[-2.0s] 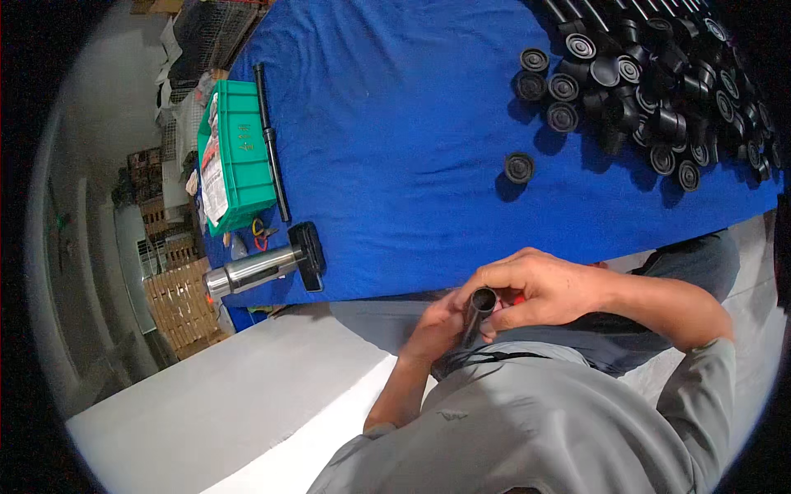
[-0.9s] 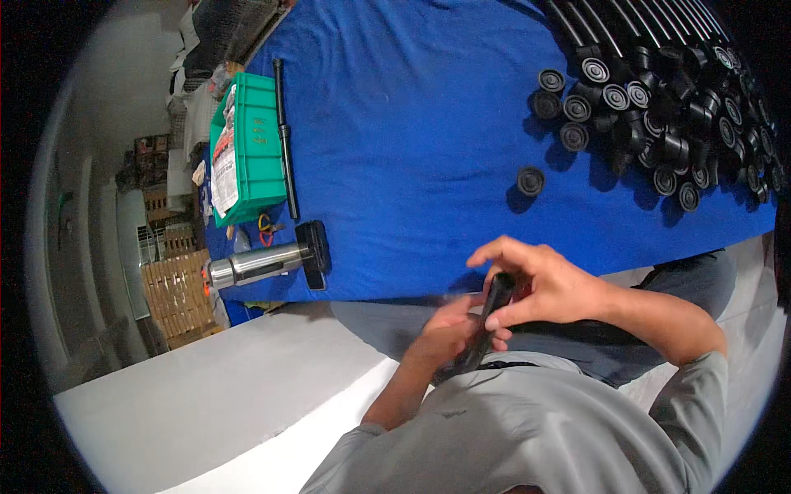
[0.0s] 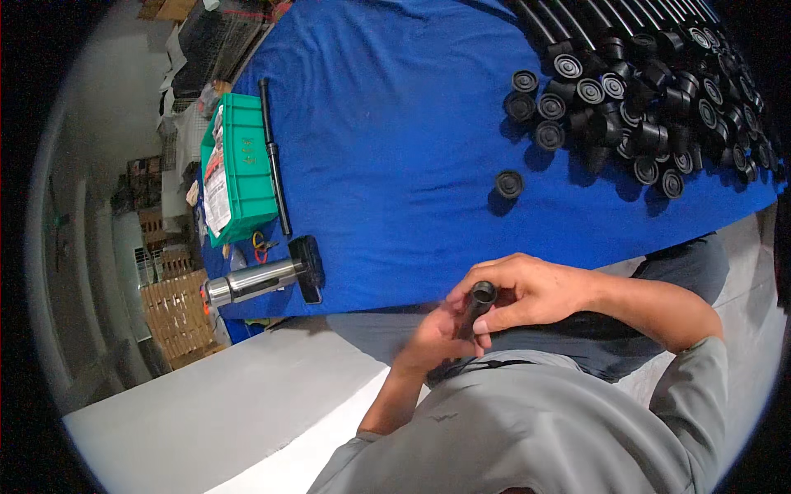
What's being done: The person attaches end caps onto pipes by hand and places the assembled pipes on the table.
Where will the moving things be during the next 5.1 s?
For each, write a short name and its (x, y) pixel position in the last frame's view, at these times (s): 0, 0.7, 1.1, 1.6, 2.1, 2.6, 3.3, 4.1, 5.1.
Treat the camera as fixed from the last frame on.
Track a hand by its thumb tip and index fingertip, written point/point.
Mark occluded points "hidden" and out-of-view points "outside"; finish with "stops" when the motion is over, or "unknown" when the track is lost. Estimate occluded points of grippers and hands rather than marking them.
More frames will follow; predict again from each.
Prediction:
black plastic pipe: (476, 311) (469, 330) (404, 302) (455, 291) (463, 318) (450, 282) (455, 244) (457, 254) (418, 173)
black round end cap: (509, 184) (509, 184) (509, 184) (509, 184) (509, 184) (509, 184) (503, 211) (515, 224) (520, 190)
left hand: (481, 330)/(488, 312) (458, 325)/(479, 310) (389, 312)/(405, 289) (446, 325)/(461, 291) (452, 358)/(462, 330) (463, 298)/(458, 261) (467, 257)/(456, 220) (471, 263)/(469, 230) (410, 191)/(410, 161)
right hand: (480, 330)/(457, 301) (480, 328)/(456, 304) (478, 320)/(455, 291) outside (503, 320)/(482, 274) (497, 226)/(487, 168) (507, 221)/(490, 193) (506, 247)/(496, 220) (497, 203)/(492, 188)

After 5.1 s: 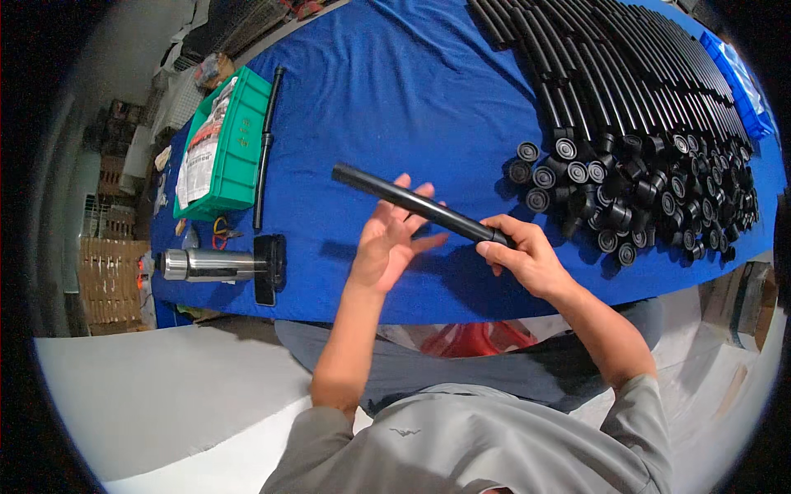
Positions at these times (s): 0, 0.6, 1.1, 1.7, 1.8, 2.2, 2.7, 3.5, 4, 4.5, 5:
black plastic pipe: (418, 204) (413, 222) (408, 212) (416, 217) (427, 212) (422, 213) (415, 217) (420, 221) (418, 222) (412, 219) (421, 218)
black round end cap: (501, 240) (495, 242) (488, 225) (499, 228) (511, 225) (503, 234) hidden hidden (488, 241) stops
left hand: (409, 217)/(412, 192) (409, 218)/(409, 205) (408, 211)/(403, 197) (415, 215)/(411, 200) (426, 211)/(423, 196) (426, 214)/(423, 200) (418, 219)/(415, 202) (412, 221)/(408, 205) (414, 222)/(408, 206) (406, 221)/(410, 206) (412, 215)/(418, 200)
right hand: (480, 246)/(475, 234) (475, 253)/(476, 234) (475, 253)/(472, 214) (476, 234)/(476, 217) (482, 234)/(486, 213) (480, 244)/(481, 222) (468, 247)/(470, 220) (466, 255)/(470, 220) (470, 253)/(471, 224) stops

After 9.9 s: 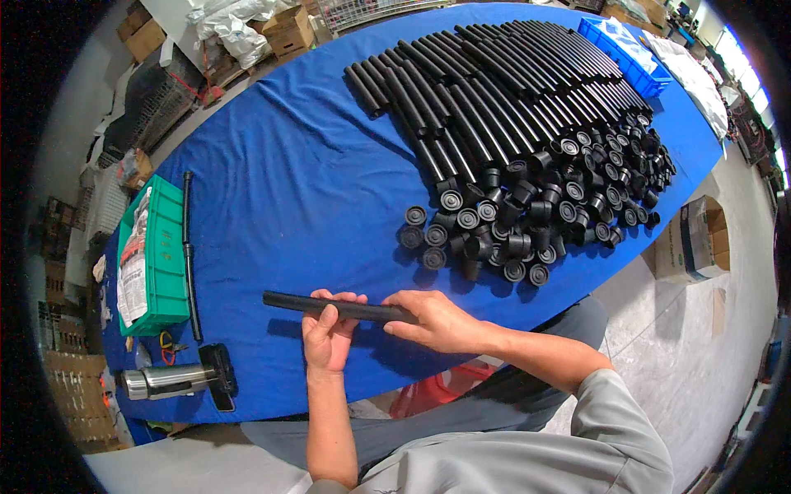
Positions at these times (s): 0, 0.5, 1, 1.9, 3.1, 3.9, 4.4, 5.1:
black plastic pipe: (337, 308) (335, 304) (337, 304) (337, 307) (208, 181) (190, 202) stops
black round end cap: (407, 315) (405, 308) (408, 308) (409, 315) (220, 146) (190, 171) stops
left hand: (326, 307)/(328, 292) (327, 303)/(331, 290) (329, 303)/(330, 288) (334, 311)/(329, 293) (212, 205)/(205, 199) (193, 210)/(185, 210) (195, 210)/(181, 211) (278, 207)/(269, 198)
right hand: (388, 330)/(386, 309) (389, 320)/(386, 306) (389, 322)/(388, 298) (389, 325)/(386, 299) (408, 345)/(395, 317) (424, 350)/(413, 334) (420, 351)/(411, 334) (388, 362)/(384, 345)

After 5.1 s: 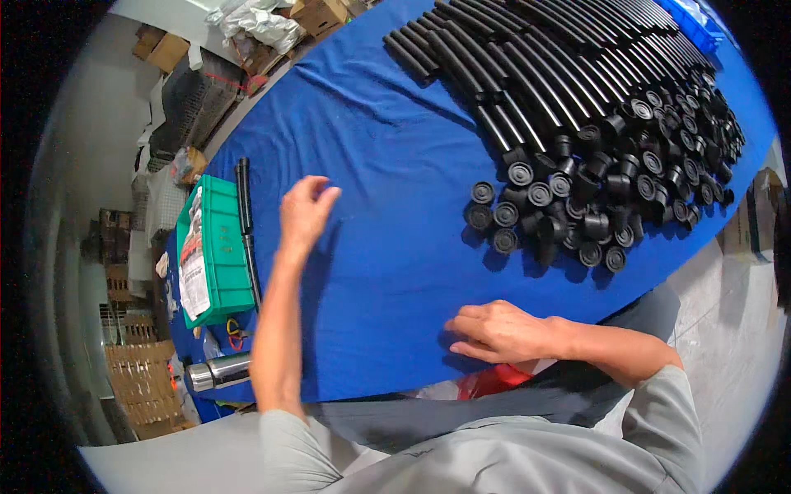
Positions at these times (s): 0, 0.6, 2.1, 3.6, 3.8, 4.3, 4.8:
black plastic pipe: (459, 64) (459, 64) hidden (395, 133) (383, 151) (411, 295) (394, 333)
small bunch of black pipes: (483, 55) (483, 55) (453, 81) (427, 120) stops
left hand: (336, 190)/(325, 182) (450, 170)/(441, 155) (457, 73)/(408, 57) (397, 129)/(398, 130) (403, 146)/(401, 146) (431, 277)/(434, 272) (414, 316)/(422, 307)
right hand: (457, 350)/(454, 330) (456, 359)/(460, 342) (460, 364)/(456, 354) (456, 356)/(458, 343) (467, 328)/(468, 318) (535, 236)/(536, 212) (523, 236)/(524, 198)

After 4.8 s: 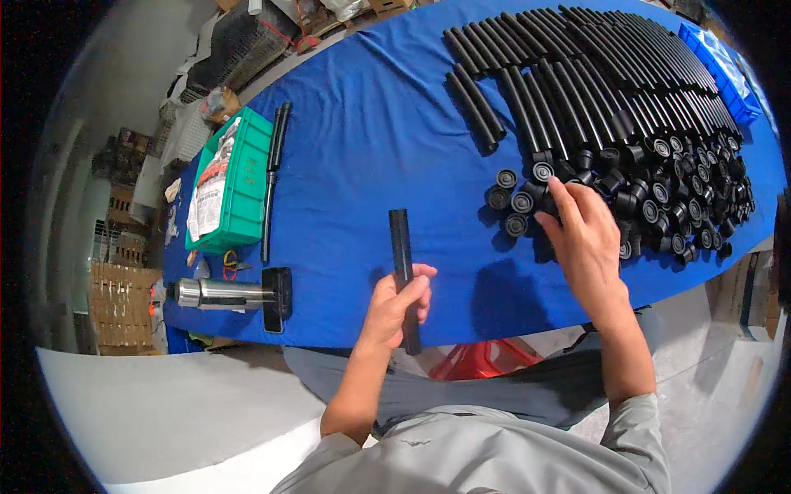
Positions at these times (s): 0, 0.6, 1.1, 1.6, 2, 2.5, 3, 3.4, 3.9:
black plastic pipe: (404, 280) (422, 336) (426, 385) (432, 376) (388, 346) (444, 367) (434, 372) (370, 334) (430, 369)
black round end cap: (551, 205) (487, 257) stops
left hand: (423, 275)/(431, 271) (418, 349)/(427, 323) (417, 379)/(435, 368) (418, 373)/(442, 367) (367, 354)/(378, 327) (428, 382)/(437, 352) (424, 379)/(435, 355) (349, 339)/(371, 301) (422, 390)/(431, 361)
right hand: (541, 225)/(550, 190) (483, 290)/(488, 243) (444, 387)/(420, 368) (439, 381)/(428, 359) (444, 357)/(431, 334) (449, 380)/(422, 350) (449, 362)/(430, 334) (447, 353)/(440, 332) (487, 278)/(478, 251)

